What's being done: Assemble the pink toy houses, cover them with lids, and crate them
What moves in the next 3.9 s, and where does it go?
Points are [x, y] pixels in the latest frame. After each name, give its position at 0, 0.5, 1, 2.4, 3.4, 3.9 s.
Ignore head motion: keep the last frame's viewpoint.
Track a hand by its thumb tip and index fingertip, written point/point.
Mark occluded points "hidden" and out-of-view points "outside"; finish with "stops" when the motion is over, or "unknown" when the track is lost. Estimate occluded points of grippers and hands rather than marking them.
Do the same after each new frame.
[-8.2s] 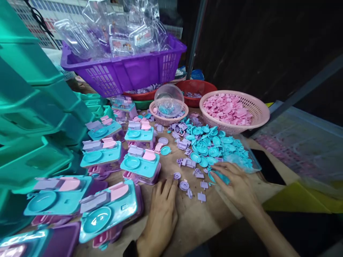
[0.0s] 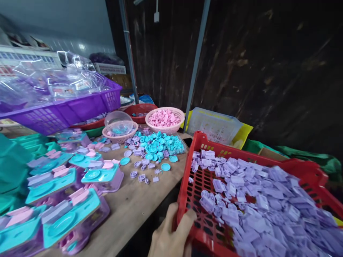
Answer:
red crate of purple toy parts: hidden [263, 224] [256, 221] [249, 215] stops

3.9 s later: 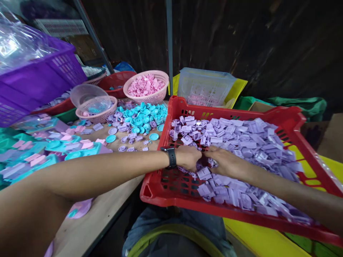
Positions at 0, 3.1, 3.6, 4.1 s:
red crate of purple toy parts: [230, 161] [209, 155] [227, 164] [219, 158]
right hand: [213, 168]/[202, 160] [294, 148]/[297, 163] [325, 142]/[318, 136] [278, 142]/[269, 133]

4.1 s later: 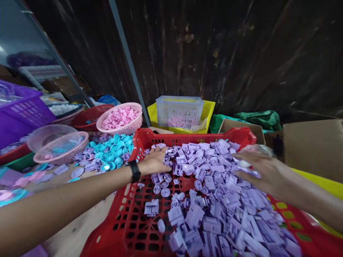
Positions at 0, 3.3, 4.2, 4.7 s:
right hand: [237, 166]/[230, 156] [85, 159]/[87, 154] [190, 177]/[182, 165] [194, 176]/[190, 171]

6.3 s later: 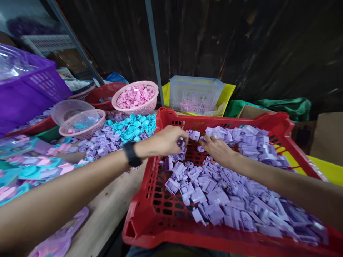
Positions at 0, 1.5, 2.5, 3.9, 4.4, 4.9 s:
handful of purple toy parts: hidden hidden hidden [203, 167] [207, 168] [182, 150]
left hand: [176, 147]/[184, 148] [180, 163]/[187, 159] [193, 166]/[195, 166] [196, 174]/[205, 172] [195, 176]/[206, 180] [178, 157]/[184, 156]
right hand: [213, 149]/[202, 143] [116, 131]/[121, 129] [221, 148]/[216, 146] [219, 166]/[216, 167] [215, 169]/[209, 166] [189, 152]/[189, 146]

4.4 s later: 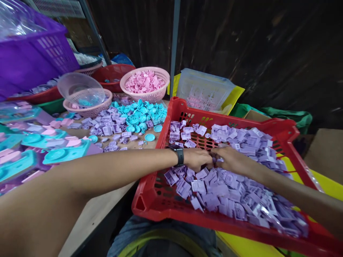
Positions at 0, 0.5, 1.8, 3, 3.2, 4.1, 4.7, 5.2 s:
handful of purple toy parts: [210, 161] [192, 140] hidden hidden hidden hidden hidden hidden
left hand: [197, 167]/[207, 172] [187, 146]/[193, 146] [215, 193]/[225, 190] [207, 190]/[202, 193] [202, 171]/[201, 172] [110, 138]/[107, 145] [194, 168]/[193, 170] [194, 161]/[192, 159]
right hand: [216, 164]/[210, 161] [199, 142]/[199, 138] [244, 177]/[237, 175] [261, 164]/[241, 154] [236, 176]/[233, 179] [225, 162]/[228, 166] [217, 168]/[220, 172] [217, 167]/[220, 167]

